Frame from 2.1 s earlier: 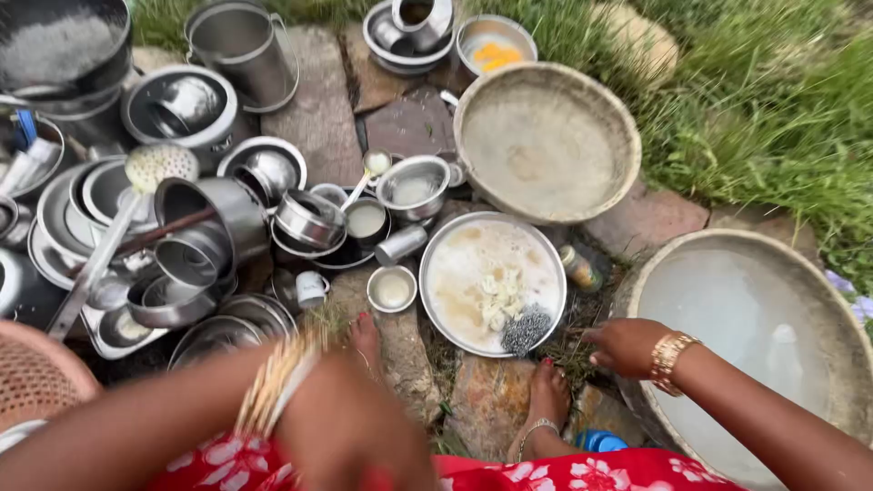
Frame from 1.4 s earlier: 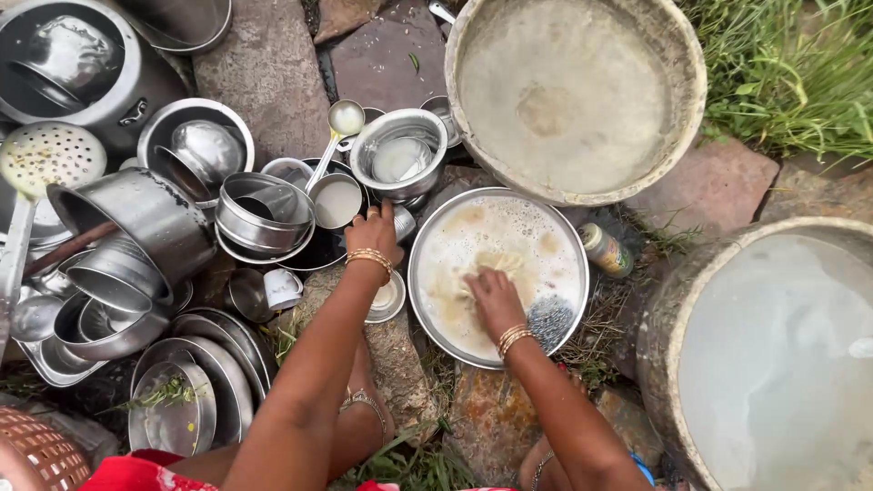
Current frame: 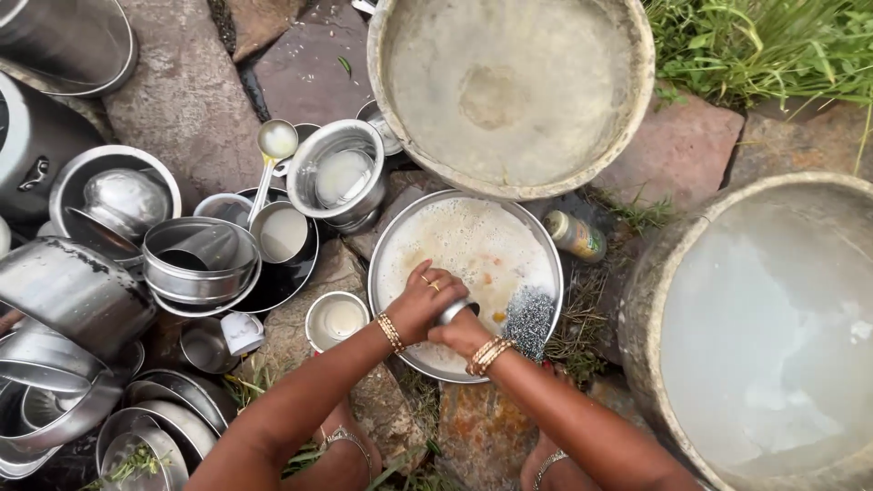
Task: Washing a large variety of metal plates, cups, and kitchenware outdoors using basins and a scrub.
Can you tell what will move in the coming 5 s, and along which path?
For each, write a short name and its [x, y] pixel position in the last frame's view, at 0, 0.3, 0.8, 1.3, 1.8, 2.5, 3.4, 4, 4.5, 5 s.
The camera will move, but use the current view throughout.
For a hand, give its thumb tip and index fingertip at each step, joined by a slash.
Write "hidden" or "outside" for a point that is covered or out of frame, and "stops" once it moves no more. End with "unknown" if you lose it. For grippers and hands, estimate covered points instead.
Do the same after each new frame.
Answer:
steel tumbler: [454, 310] [447, 302] [446, 277] [448, 340] [458, 346] [619, 312] [769, 318] stops
small plain steel bowl: [337, 322] [337, 322] [337, 322] [337, 322] [337, 322] [337, 322] [295, 312] [438, 286] [443, 319] [451, 292]
pale dishwashing rag: hidden hidden [483, 299] [494, 304] [493, 284] [472, 293] [448, 269] [422, 274] [451, 302] [463, 330]
left hand: [448, 324]/[465, 289] [441, 318]/[466, 287] [468, 290]/[449, 240] [450, 287]/[479, 298] [462, 310]/[466, 284] [608, 285]/[568, 221] [323, 317]/[316, 315] [426, 315]/[426, 288] [436, 327]/[441, 306] [444, 313]/[445, 298]
right hand: [430, 334]/[427, 303] [453, 320]/[446, 315] [472, 274]/[477, 272] [479, 262]/[476, 259] [482, 258]/[476, 267] [466, 264]/[470, 266] [439, 276]/[440, 257] [438, 248]/[423, 251] [460, 268]/[448, 271] [476, 282]/[458, 280]

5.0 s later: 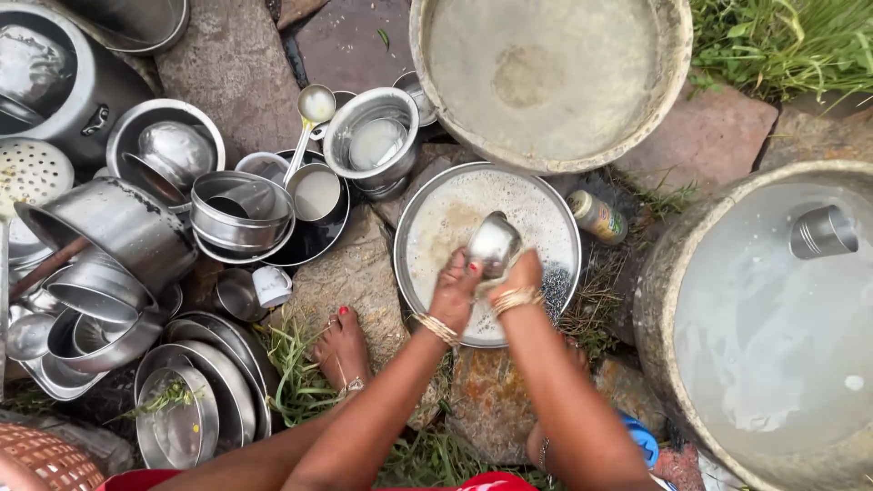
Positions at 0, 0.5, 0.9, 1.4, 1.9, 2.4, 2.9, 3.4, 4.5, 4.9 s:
small plain steel bowl: [492, 244] [460, 255] [460, 243] [455, 230] [464, 259] [477, 266] [457, 236] [812, 337] [804, 360] [804, 360]
fluted steel bowl: [375, 139] [375, 139] [375, 139] [375, 139] [375, 139] [375, 139] [375, 139] [374, 132] [475, 252] [465, 261]
pale dishwashing rag: [502, 280] [483, 273] [472, 256] [477, 231] [473, 253] [477, 252] [484, 267] [500, 285] [482, 267] [476, 261]
left hand: [483, 265]/[485, 251] [439, 226]/[460, 242] [449, 220]/[457, 226] [478, 242]/[457, 214] [475, 231]/[488, 248] [482, 230]/[487, 252] [438, 189]/[430, 212] [407, 134]/[398, 129] [438, 249]/[450, 247] [450, 252]/[461, 249]
right hand: [514, 241]/[496, 238] [489, 254]/[482, 260] [466, 238]/[467, 241] [485, 249]/[480, 229] [472, 295]/[451, 279] [473, 290]/[457, 265] [479, 260]/[492, 234] [803, 309]/[818, 316] [447, 248]/[441, 241] [480, 239]/[474, 238]

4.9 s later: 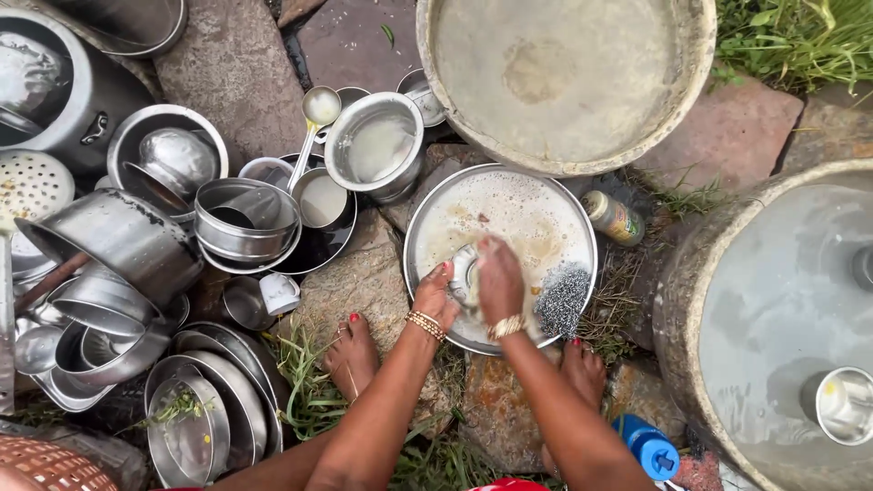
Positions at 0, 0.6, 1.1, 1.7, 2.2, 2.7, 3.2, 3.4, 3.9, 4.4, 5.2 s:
fluted steel bowl: [465, 274] [451, 245] [473, 248] [477, 253] [513, 263] [831, 389] [869, 402] stops
wide-rimmed steel pot: [375, 149] [375, 149] [375, 149] [375, 149] [375, 149] [361, 161] [331, 146] [400, 215] [476, 242] [468, 252] [470, 249]
pale dishwashing rag: [476, 273] [496, 257] [470, 234] [472, 269] [484, 250] [484, 250] [484, 250] [483, 219] [484, 229] [485, 238] [494, 242]
steel wool scrubber: [561, 300] [561, 300] [561, 300] [561, 300] [561, 300] [561, 300] [561, 300] [561, 300] [561, 300] [561, 300] [511, 260]
left hand: [450, 262]/[461, 258] [430, 261]/[427, 230] [447, 243]/[452, 234] [458, 246]/[461, 235] [462, 215]/[463, 227] [353, 159]/[343, 159] [329, 146]/[339, 133] [372, 212]/[382, 184] [451, 233]/[463, 203] [470, 226]/[498, 210] [447, 232]/[467, 188]
right hand: [480, 250]/[474, 248] [512, 238]/[515, 229] [467, 264]/[464, 233] [483, 279]/[465, 270] [526, 271]/[537, 249] [846, 354]/[870, 335] [556, 282]/[535, 246] [470, 255]/[469, 220] [433, 277]/[439, 246] [478, 269]/[471, 257] [482, 280]/[478, 245]

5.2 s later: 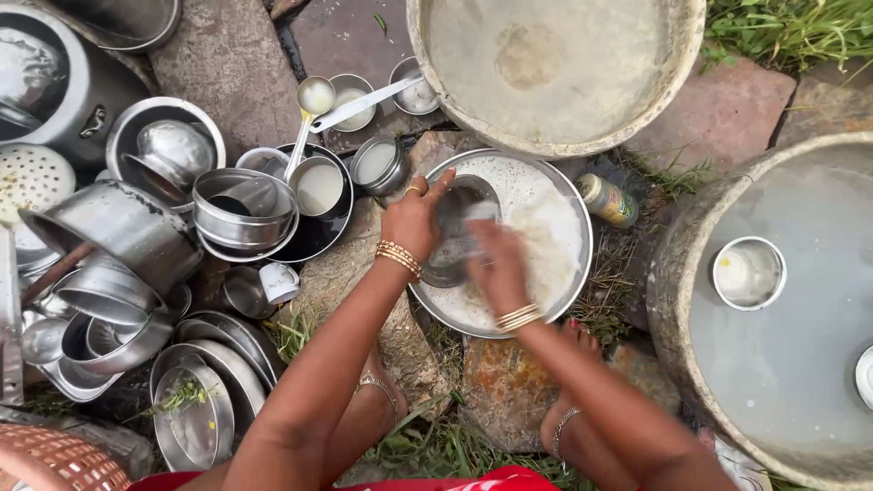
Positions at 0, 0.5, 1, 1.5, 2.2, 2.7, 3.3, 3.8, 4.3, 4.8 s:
wide-rimmed steel pot: [456, 229] [454, 232] [465, 211] [438, 224] [470, 229] [470, 221] [466, 223] [475, 220] [493, 221] [472, 229]
pale dishwashing rag: [480, 222] [542, 262] stops
steel wool scrubber: [500, 245] [472, 222] [442, 268] [453, 195] hidden hidden hidden [487, 214] hidden hidden
left hand: [434, 216]/[452, 170] [464, 203]/[489, 182] [433, 210]/[468, 168] [441, 192]/[458, 164] [444, 234]/[482, 193] [453, 215]/[489, 185] [468, 222]/[496, 192] [469, 218]/[495, 185] [458, 229]/[486, 179] [447, 232]/[476, 197]
right hand: [472, 262]/[467, 228] [470, 253]/[459, 246] [430, 268]/[434, 242] [472, 230]/[463, 229] [427, 259]/[437, 235] [430, 265]/[435, 248] [428, 273]/[434, 251] [459, 265]/[457, 242] [449, 271]/[451, 248] [439, 267]/[441, 238]

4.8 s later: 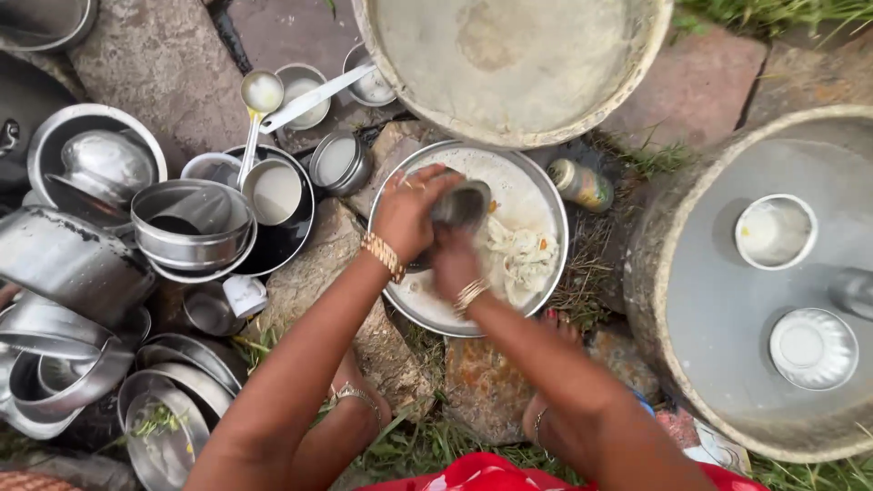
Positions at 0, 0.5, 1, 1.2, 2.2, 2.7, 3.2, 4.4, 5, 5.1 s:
wide-rimmed steel pot: [453, 214] [458, 208] [462, 202] [464, 207] [468, 208] [472, 197] [475, 202] [469, 196] [469, 202] [467, 194]
left hand: [428, 218]/[456, 180] [426, 208]/[459, 168] [448, 216]/[473, 177] [445, 211]/[472, 176] [443, 214]/[474, 172] [442, 206]/[480, 167] [442, 205]/[480, 165] [444, 190]/[478, 150] [445, 194]/[480, 162] [439, 197]/[476, 154]
right hand: [424, 252]/[424, 222] [428, 239]/[430, 220] [428, 222]/[436, 207] [426, 225]/[432, 211] [433, 246]/[434, 231] [451, 242]/[445, 219] [450, 243]/[445, 226] [456, 239]/[448, 223] [436, 258]/[426, 244] [443, 259]/[427, 242]

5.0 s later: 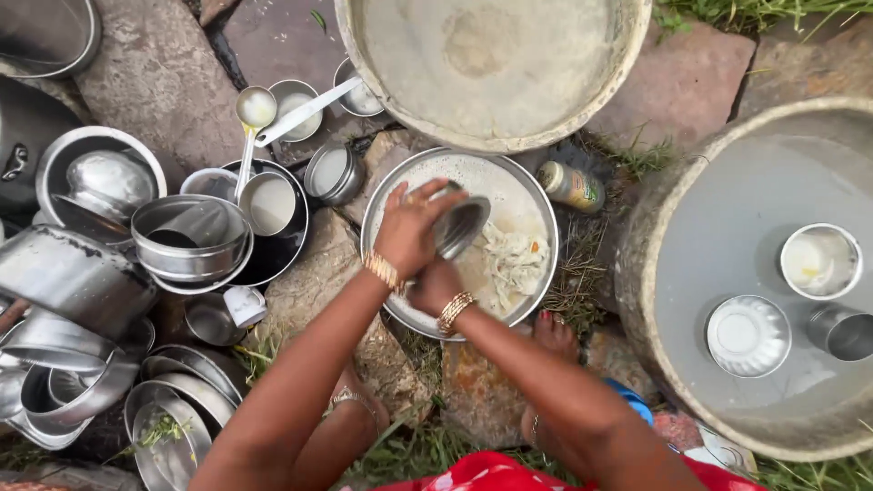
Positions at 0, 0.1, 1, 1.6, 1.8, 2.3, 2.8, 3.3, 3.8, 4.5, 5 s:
wide-rimmed steel pot: [453, 225] [451, 218] [447, 209] [450, 231] [452, 225] [446, 221] [447, 227] [444, 225] [449, 226] [425, 229] [454, 233]
pale dishwashing rag: [514, 262] [514, 262] [514, 262] [514, 262] [514, 262] [514, 262] [514, 262] [514, 262] [514, 262] [517, 243] [440, 243]
steel wool scrubber: hidden hidden hidden [462, 214] [459, 214] [451, 212] hidden hidden hidden [458, 293] hidden
left hand: [431, 218]/[462, 187] [425, 221]/[457, 179] [421, 210]/[451, 168] [435, 219]/[460, 189] [434, 236]/[458, 190] [418, 212]/[446, 179] [416, 219]/[442, 177] [415, 216]/[444, 179] [427, 219]/[455, 189] [437, 289]/[442, 251] [427, 239]/[431, 225]
right hand: [427, 280]/[417, 267] [433, 281]/[417, 265] [429, 273]/[426, 256] [445, 253]/[445, 239] [420, 281]/[420, 258] [447, 264]/[430, 239] [426, 220]/[427, 208] [424, 237]/[419, 224] [420, 236]/[427, 225] [511, 264]/[499, 231] [442, 245]/[431, 210]

